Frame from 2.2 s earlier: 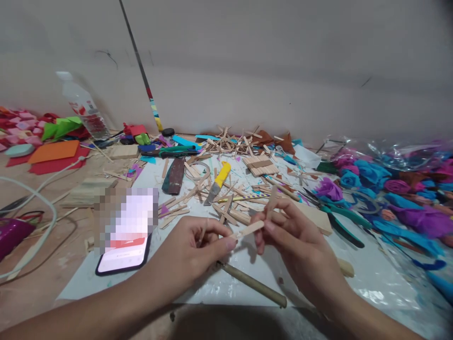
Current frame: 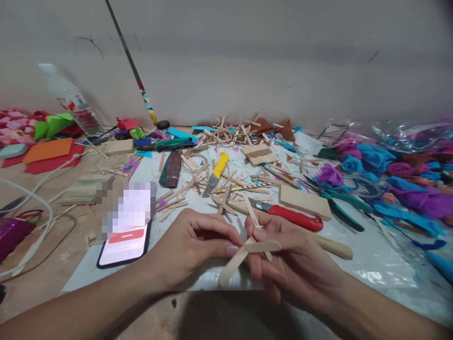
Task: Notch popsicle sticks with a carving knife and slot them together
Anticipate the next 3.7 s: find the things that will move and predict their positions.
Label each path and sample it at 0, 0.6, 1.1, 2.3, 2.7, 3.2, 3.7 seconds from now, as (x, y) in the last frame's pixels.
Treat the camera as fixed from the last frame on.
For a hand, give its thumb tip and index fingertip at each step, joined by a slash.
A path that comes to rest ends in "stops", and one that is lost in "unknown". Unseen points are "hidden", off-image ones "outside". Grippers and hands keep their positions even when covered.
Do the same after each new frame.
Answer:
slotted popsicle stick assembly: (246, 247) (246, 248) (248, 256) (241, 243) (232, 229) (231, 232) (226, 223)
left hand: (258, 257)/(258, 257) (267, 256)/(250, 251) (261, 262)/(268, 255) (261, 250)/(255, 249) (252, 233)/(246, 237) (248, 232)/(242, 235) (241, 223)/(241, 222)
right hand: (263, 234)/(263, 243) (258, 229)/(255, 250) (260, 240)/(260, 254) (261, 236)/(264, 256) (260, 223)/(260, 244) (267, 226)/(267, 232) (267, 223)/(266, 228)

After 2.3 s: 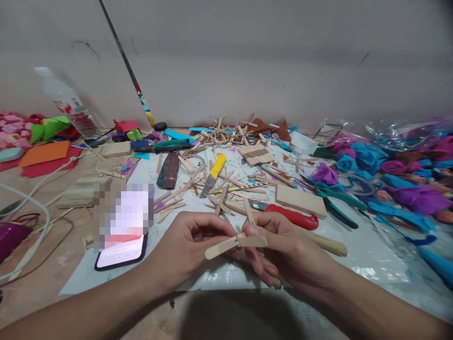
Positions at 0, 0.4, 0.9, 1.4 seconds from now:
slotted popsicle stick assembly: (237, 242) (228, 229) (227, 232) (222, 222)
left hand: (257, 249)/(251, 248) (248, 232)/(242, 236) (244, 231)/(238, 234) (237, 222)/(237, 222)
right hand: (256, 235)/(260, 254) (256, 222)/(256, 243) (261, 225)/(262, 231) (262, 222)/(261, 227)

